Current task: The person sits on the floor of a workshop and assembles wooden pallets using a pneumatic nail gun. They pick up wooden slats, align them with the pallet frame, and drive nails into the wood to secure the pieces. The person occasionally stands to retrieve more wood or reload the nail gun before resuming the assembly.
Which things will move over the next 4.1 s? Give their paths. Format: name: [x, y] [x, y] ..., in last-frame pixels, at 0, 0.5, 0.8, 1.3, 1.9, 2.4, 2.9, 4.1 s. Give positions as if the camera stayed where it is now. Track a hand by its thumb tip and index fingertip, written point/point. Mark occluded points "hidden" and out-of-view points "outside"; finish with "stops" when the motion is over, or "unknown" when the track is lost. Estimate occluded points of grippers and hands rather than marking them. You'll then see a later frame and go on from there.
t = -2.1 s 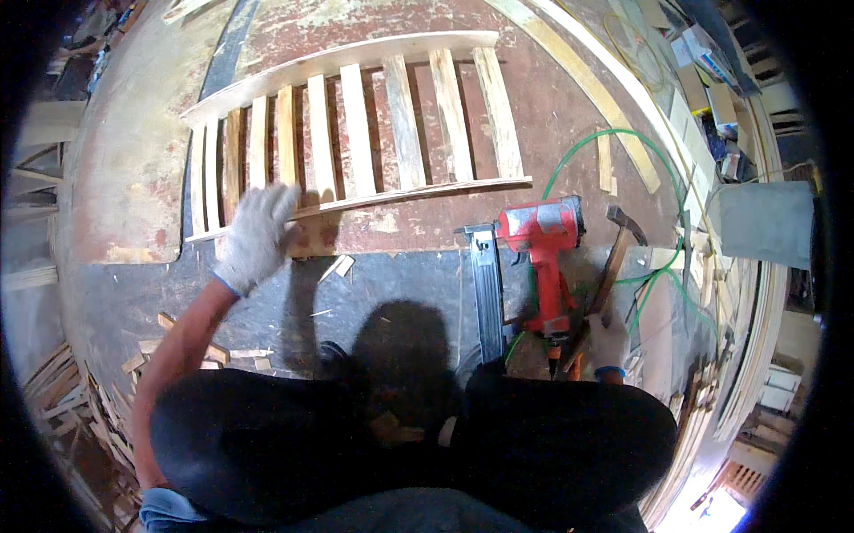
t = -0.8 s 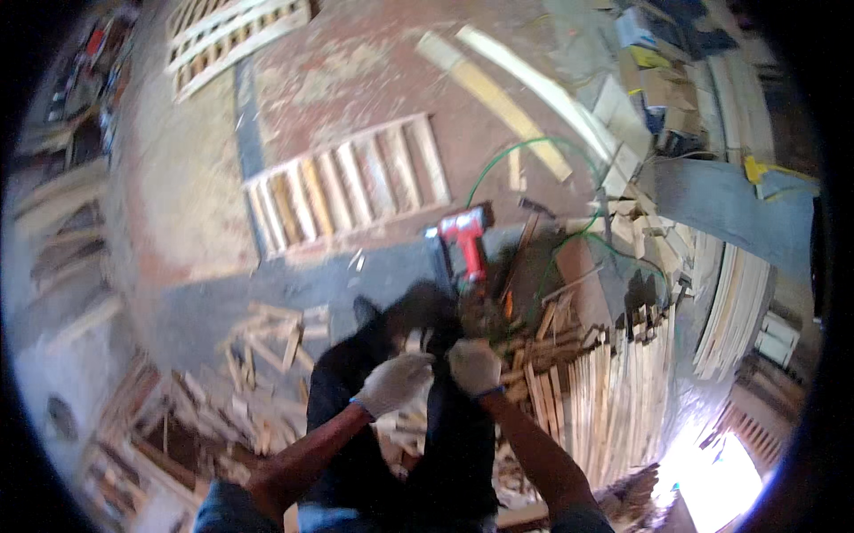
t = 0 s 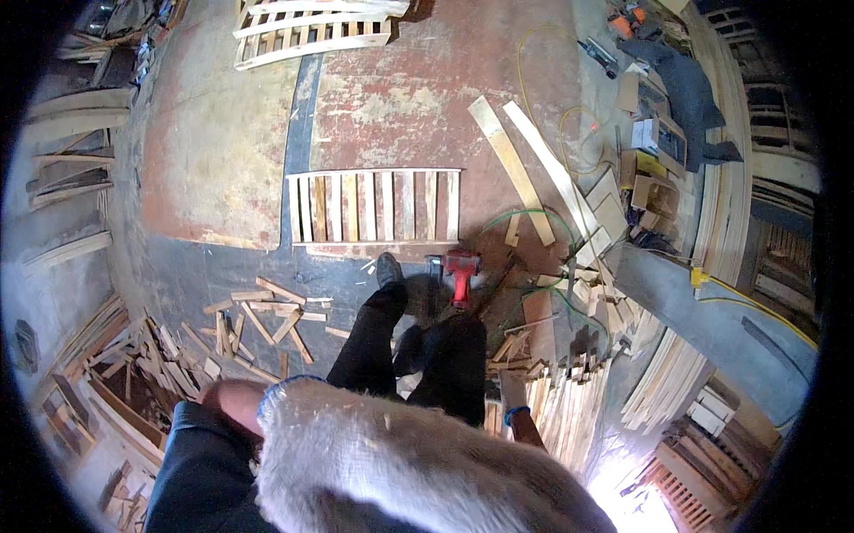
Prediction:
strip of metal staples: hidden hidden hidden hidden hidden hidden [694, 150] [664, 93]
strip of metal staples: hidden hidden hidden hidden hidden hidden [692, 146] [664, 91]
right hand: [498, 374]/[491, 379] [560, 280]/[551, 288] [609, 225]/[601, 231] [643, 168]/[634, 171] [657, 128]/[646, 128] [640, 122]/[630, 117] [624, 114]/[617, 104] outside

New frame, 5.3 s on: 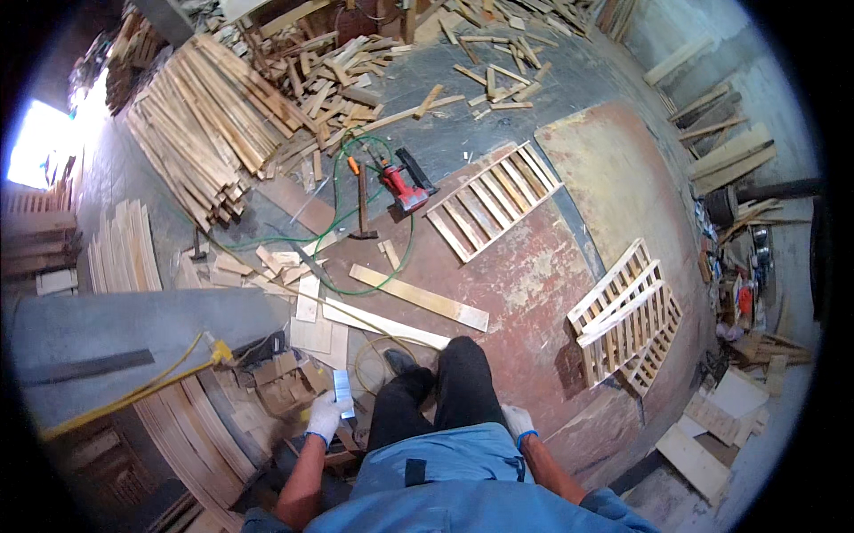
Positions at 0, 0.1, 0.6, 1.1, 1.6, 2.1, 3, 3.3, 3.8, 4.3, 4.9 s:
strip of metal staples: [343, 390] [341, 373] [347, 281] [481, 193] [481, 116] [469, 66] [439, 31] [436, 55] [441, 159] [457, 191] [485, 169]
strip of metal staples: [344, 396] [342, 379] [348, 285] [481, 194] [482, 113] [470, 62] [441, 28] [438, 53] [442, 156] [456, 189] [485, 169]
left hand: [349, 403]/[350, 402] [347, 387]/[348, 384] [354, 289]/[353, 292] [483, 195]/[478, 203] [487, 108]/[486, 118] [478, 55]/[474, 64] [451, 25]/[442, 26] [446, 50]/[438, 49] [443, 141]/[439, 143] [450, 132]/[449, 129] [453, 100]/[450, 101]
right hand: [499, 405]/[498, 414] [495, 399]/[495, 404] [506, 310]/[503, 328] [514, 256]/[516, 280] [510, 193]/[507, 216] [462, 115]/[448, 129] [383, 15]/[372, 11] [395, 92]/[389, 84] [447, 148]/[445, 146] [457, 186]/[451, 184] [492, 159]/[486, 162]

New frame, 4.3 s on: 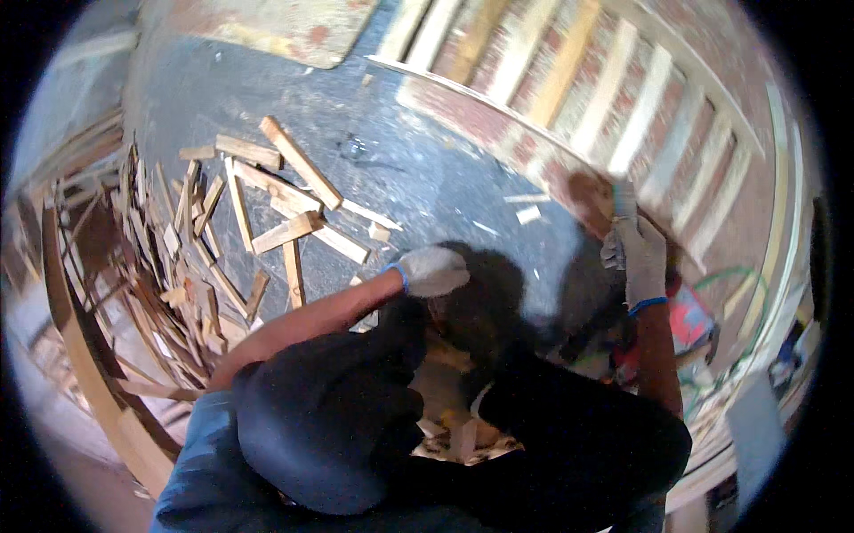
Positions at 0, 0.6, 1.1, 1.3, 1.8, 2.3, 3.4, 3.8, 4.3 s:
strip of metal staples: [623, 204] [592, 162] hidden hidden hidden hidden [479, 168] [604, 100] [561, 110]
strip of metal staples: [622, 211] [592, 162] hidden hidden hidden hidden [479, 168] [604, 106] [557, 140]
left hand: [467, 278]/[454, 278] [372, 298]/[377, 297] [378, 345]/[385, 344] [374, 339]/[380, 334] [309, 355]/[311, 354] [290, 360]/[283, 360] [335, 292]/[330, 279] [356, 304]/[345, 287] [341, 307]/[346, 299]
right hand: [623, 216]/[617, 228] [524, 146]/[528, 157] [432, 177]/[448, 182] [404, 190]/[423, 194] [353, 206]/[376, 208] [344, 205]/[370, 207] [417, 162]/[455, 169] [578, 130]/[609, 133] [557, 128]/[561, 131]

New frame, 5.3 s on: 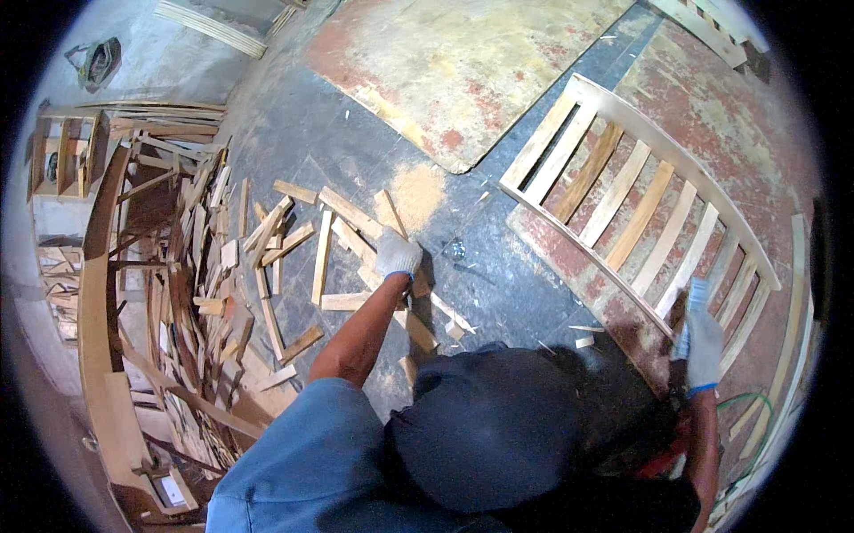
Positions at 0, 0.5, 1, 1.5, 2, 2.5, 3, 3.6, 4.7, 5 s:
red pneumatic nail gun: [663, 456] [663, 456] [663, 456] [663, 456] [663, 456] [663, 456] [663, 456] [663, 456] [679, 449] [706, 418]
strip of metal staples: [697, 301] [719, 344] [699, 351] [697, 354] [696, 367] [694, 370] [691, 371] [637, 379] [579, 342] [578, 354]
strip of metal staples: [687, 330] [710, 371] [694, 368] [686, 384] [685, 395] [682, 404] [679, 403] [631, 409] [586, 352] [584, 361]
short wooden slat: [402, 243] [382, 205] [394, 192] [393, 211] [526, 328] [343, 185] [361, 197] stops
slatted wooden pallet frame: [649, 213] [649, 213] [649, 213] [649, 213] [649, 213] [649, 213] [649, 213] [652, 236] [648, 218] [648, 218]
left hand: [415, 238]/[396, 234] [401, 208]/[388, 205] [403, 207]/[394, 198] [395, 227]/[388, 204] [515, 328]/[527, 319] [327, 207]/[338, 189] [472, 203]/[487, 177] [601, 271]/[617, 263] [577, 355]/[575, 356] [578, 369]/[574, 367]
right hand: [695, 312]/[690, 330] [719, 360]/[717, 374] [696, 367]/[693, 383] [693, 370]/[690, 387] [690, 378]/[687, 396] [689, 379]/[684, 399] [685, 377]/[675, 388] [631, 393]/[622, 396] [661, 452]/[669, 456] [686, 427]/[683, 435]

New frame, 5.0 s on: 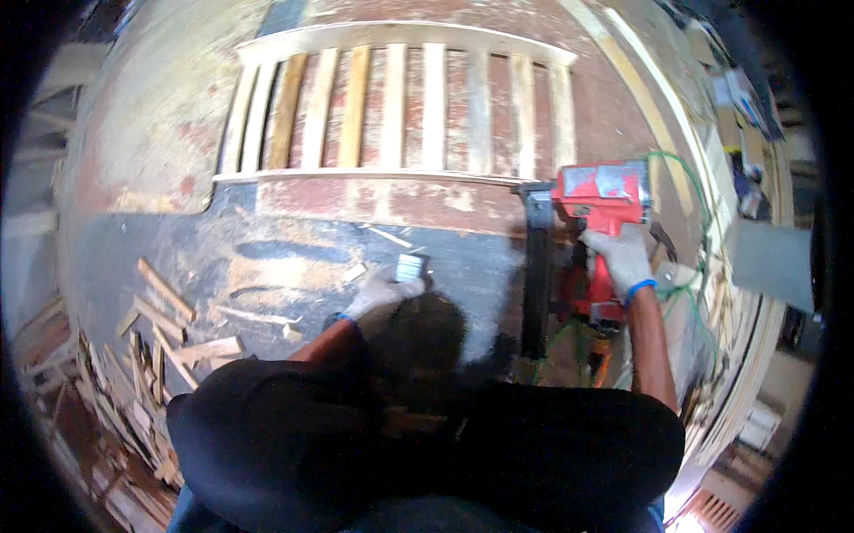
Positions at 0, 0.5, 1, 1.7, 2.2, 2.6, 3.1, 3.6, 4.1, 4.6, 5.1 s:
red pneumatic nail gun: [599, 213] [516, 107] [513, 110] [513, 110] [512, 107] [510, 107] [509, 110] [520, 109] [522, 113] [523, 113] [514, 108]
strip of metal staples: [410, 269] [387, 278] [431, 265] [454, 290] [511, 237] [509, 230] [514, 228] [510, 224] [502, 219] [500, 223] [488, 210]
strip of metal staples: [410, 272] [385, 282] [408, 245] [412, 257] [408, 261] [408, 261] [408, 261] hidden hidden hidden hidden
left hand: [421, 282]/[419, 283] [401, 292]/[403, 292] [410, 245]/[427, 247] [402, 268]/[401, 274] [424, 113]/[431, 98] [435, 109]/[432, 101] [440, 115]/[438, 105] [465, 253]/[460, 231] [466, 260]/[468, 231] [469, 255]/[471, 227] [467, 254]/[473, 226]
right hand: [588, 238]/[594, 247] [520, 115]/[527, 130] [458, 267]/[458, 260] [440, 307]/[438, 309] [493, 266]/[493, 260] [490, 255]/[483, 259] [495, 249]/[488, 257] [493, 245]/[487, 250] [496, 240]/[491, 251] [504, 237]/[493, 241] [502, 227]/[505, 225]

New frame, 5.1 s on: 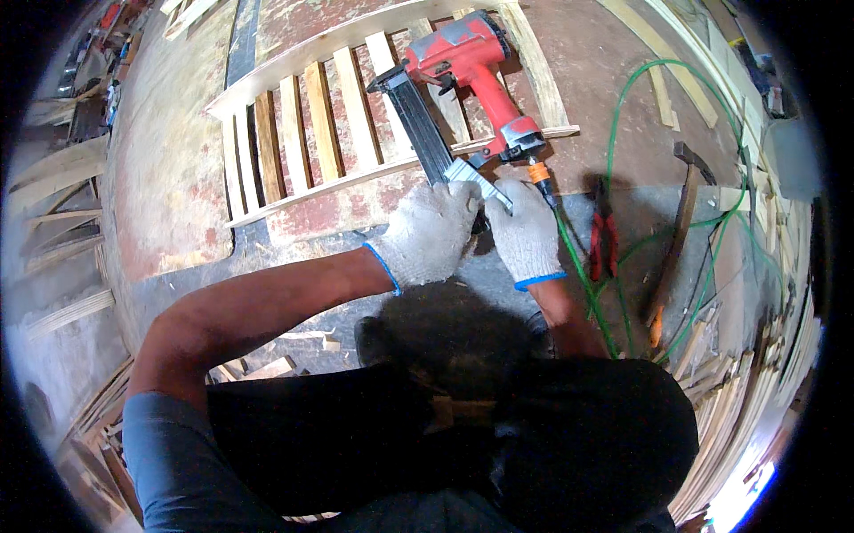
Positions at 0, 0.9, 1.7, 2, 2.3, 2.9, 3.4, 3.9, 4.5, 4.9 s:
strip of metal staples: [475, 183] [457, 160] [412, 103] stops
strip of metal staples: hidden hidden [409, 257] [434, 284] [462, 316] [487, 225] [497, 208] [489, 203] [494, 198] [470, 180]
left hand: [465, 234]/[465, 203] [462, 228]/[462, 209] [455, 186]/[429, 150] [447, 176]/[427, 149] [443, 175]/[426, 152] [439, 168]/[423, 144] [443, 172]/[429, 156] [467, 245]/[452, 209] stops
right hand: [497, 195]/[503, 191] [511, 191]/[505, 178] [428, 278]/[438, 257] [434, 291]/[444, 279] [477, 300]/[474, 303] [503, 235]/[496, 225] [492, 234]/[486, 226] [496, 222]/[492, 211] [506, 210]/[505, 196] [492, 190]/[489, 179]

